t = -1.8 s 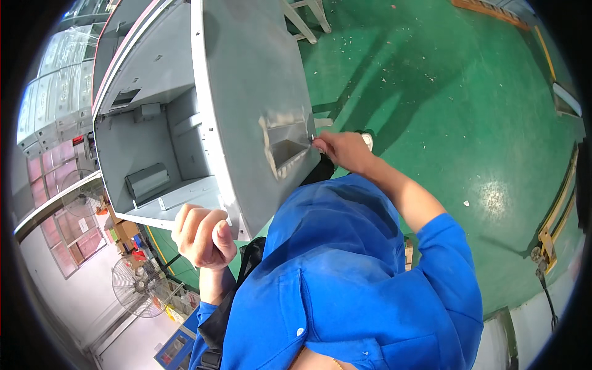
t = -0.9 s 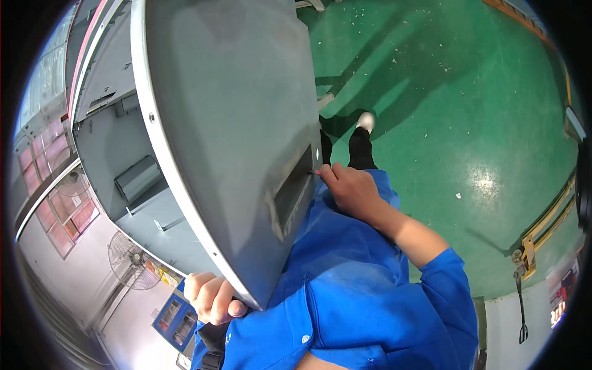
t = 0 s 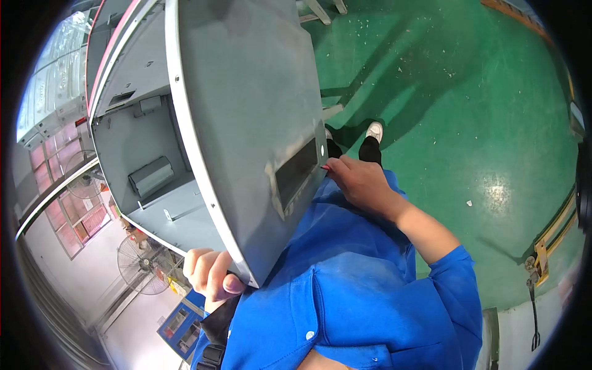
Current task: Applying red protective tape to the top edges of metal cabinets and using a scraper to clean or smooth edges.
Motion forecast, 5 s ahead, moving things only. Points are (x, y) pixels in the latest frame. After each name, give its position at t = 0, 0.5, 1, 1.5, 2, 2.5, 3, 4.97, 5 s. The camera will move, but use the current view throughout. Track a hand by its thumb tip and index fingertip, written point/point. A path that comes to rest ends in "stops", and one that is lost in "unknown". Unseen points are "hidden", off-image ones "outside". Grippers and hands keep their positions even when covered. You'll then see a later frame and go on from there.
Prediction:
gray metal cabinet: (205, 143) (203, 122) (203, 119) (202, 114) (203, 109) (202, 108) (201, 108) (202, 124) (202, 125)
red-handled scraper knife: (326, 167) (296, 132) (301, 129) (304, 131) (288, 127) (286, 124) (284, 125) (325, 173) (324, 170)
left hand: (234, 276)/(229, 253) (229, 254)/(228, 246) (227, 251)/(227, 243) (228, 250)/(230, 243) (228, 246)/(230, 243) (231, 245)/(231, 242) (231, 247)/(231, 243) (233, 252)/(232, 244) (233, 253)/(232, 244)
right hand: (332, 176)/(333, 167) (310, 148)/(305, 140) (310, 150)/(313, 143) (308, 151)/(309, 147) (300, 157)/(305, 149) (298, 159)/(303, 150) (300, 161)/(302, 152) (320, 197)/(313, 182) (321, 193)/(313, 178)

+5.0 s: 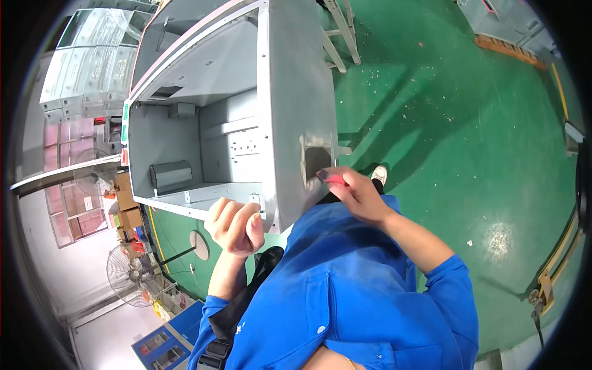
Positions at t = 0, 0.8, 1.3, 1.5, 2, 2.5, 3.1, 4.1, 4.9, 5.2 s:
gray metal cabinet: (239, 125) (241, 131) (242, 135) (239, 143) (230, 132) (229, 113) (229, 113) (256, 119) (239, 65) (247, 55)
red-handled scraper knife: (335, 179) (321, 192) (313, 200) (362, 145) (268, 196) (217, 224) (177, 170) stops
left hand: (256, 209)/(254, 207) (255, 218)/(252, 211) (257, 226)/(253, 210) (262, 225)/(257, 212) (214, 253)/(204, 238) (214, 230)/(213, 221) (186, 182)/(182, 179) (194, 190)/(189, 178) (195, 142)/(187, 124) (196, 136)/(188, 118)
right hand: (333, 186)/(328, 174) (331, 193)/(325, 177) (325, 196)/(320, 182) (365, 149)/(362, 141) (386, 190)/(393, 185) (213, 222)/(212, 221) (291, 180)/(292, 180) (321, 157)/(333, 144) (253, 126)/(266, 109) (224, 81)/(242, 88)

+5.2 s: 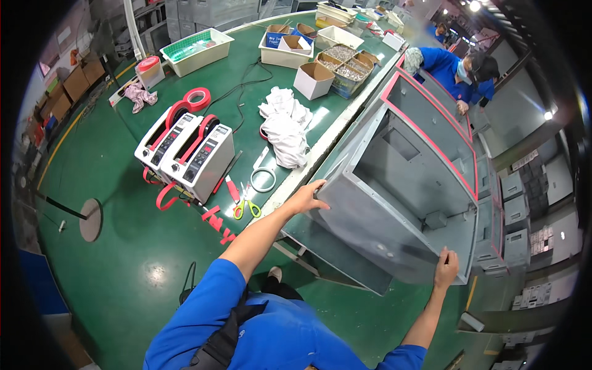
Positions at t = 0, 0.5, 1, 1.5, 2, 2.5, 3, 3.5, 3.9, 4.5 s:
gray metal cabinet: (398, 199) (378, 214) stops
red tape strip: (149, 176) (149, 176) (161, 187) (147, 253) (270, 338) (379, 312) (418, 262) (407, 261) (398, 263) (398, 264)
left hand: (328, 209)/(326, 181) (255, 221)/(253, 203) (154, 182)/(155, 188) (150, 255)/(150, 257) (261, 341)/(265, 334) (275, 270)/(274, 264) (298, 174)/(293, 176) (282, 157)/(280, 159) (268, 156)/(265, 157) (273, 159)/(270, 160)
right hand: (445, 249)/(444, 259) (435, 279)/(440, 275) (269, 283)/(267, 277) (192, 281)/(189, 269) (292, 347)/(295, 345) (443, 331)/(443, 330) (467, 297)/(466, 297) (457, 292)/(457, 294) (452, 295)/(451, 296) (451, 296)/(449, 297)

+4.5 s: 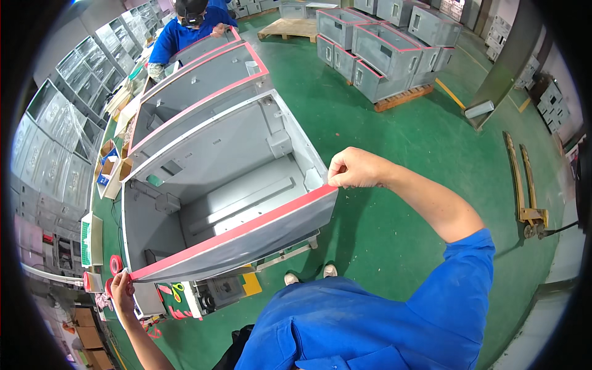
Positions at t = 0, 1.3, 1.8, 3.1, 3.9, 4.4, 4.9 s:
red tape strip: (236, 232) (234, 235) (228, 238) (204, 246) (193, 252) (182, 258) (175, 260)
left hand: (124, 273)/(125, 274) (124, 273)/(126, 277) (126, 273)/(128, 278) (132, 272)/(133, 274) (133, 270)/(135, 272) stops
right hand: (334, 184)/(336, 184) (336, 183)/(338, 181) (338, 182)/(342, 180) (301, 216)/(292, 200) (277, 235)/(262, 214) (265, 238)/(248, 217) (214, 261)/(190, 244)

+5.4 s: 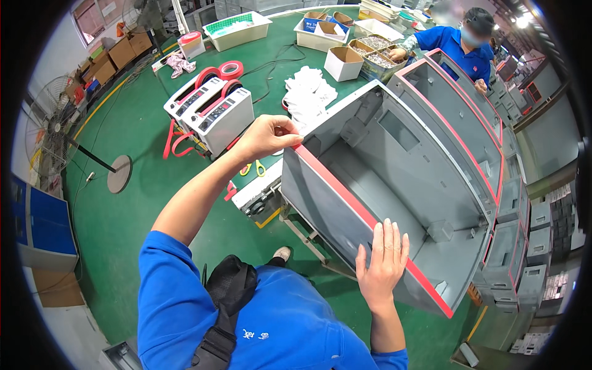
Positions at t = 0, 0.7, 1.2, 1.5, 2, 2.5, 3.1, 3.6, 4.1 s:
gray metal cabinet: (384, 192) (384, 192) (384, 192) (384, 192) (384, 192) (382, 220) (398, 235) (380, 229) (378, 300)
red tape strip: (364, 215) (367, 217) (360, 212) (378, 243) (361, 245) (352, 281) (384, 294) (450, 161) (450, 161)
left hand: (300, 140)/(295, 139) (299, 142)/(296, 141) (278, 132)/(280, 119) (270, 136)/(276, 130) (313, 138)/(330, 137) (301, 215)/(312, 213) (309, 206)/(359, 197) (294, 220)/(315, 215) (352, 237)/(399, 256)

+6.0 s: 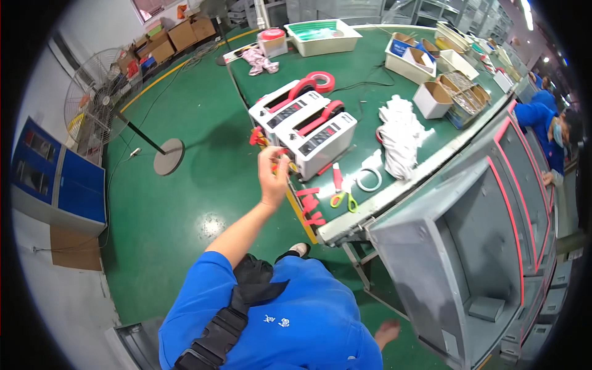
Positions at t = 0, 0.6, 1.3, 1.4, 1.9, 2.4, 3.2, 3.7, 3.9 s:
red tape strip: (258, 138) (287, 184) (286, 213) (293, 228) (374, 342) (464, 357) (470, 333) (464, 329) (463, 328)
left hand: (287, 161)/(283, 152) (287, 193)/(288, 186) (278, 224)/(271, 222) (279, 237)/(274, 235) (342, 318)/(348, 312) (392, 241)/(390, 239) (419, 180)/(415, 179) (408, 168)/(403, 167) (407, 167)/(403, 165)
right hand: (401, 325)/(398, 318) (342, 280)/(337, 277) (315, 263)/(320, 256) (297, 251)/(309, 238) (388, 358)/(391, 358) outside (471, 367)/(470, 367) (466, 366)/(464, 367) (466, 366)/(464, 366)

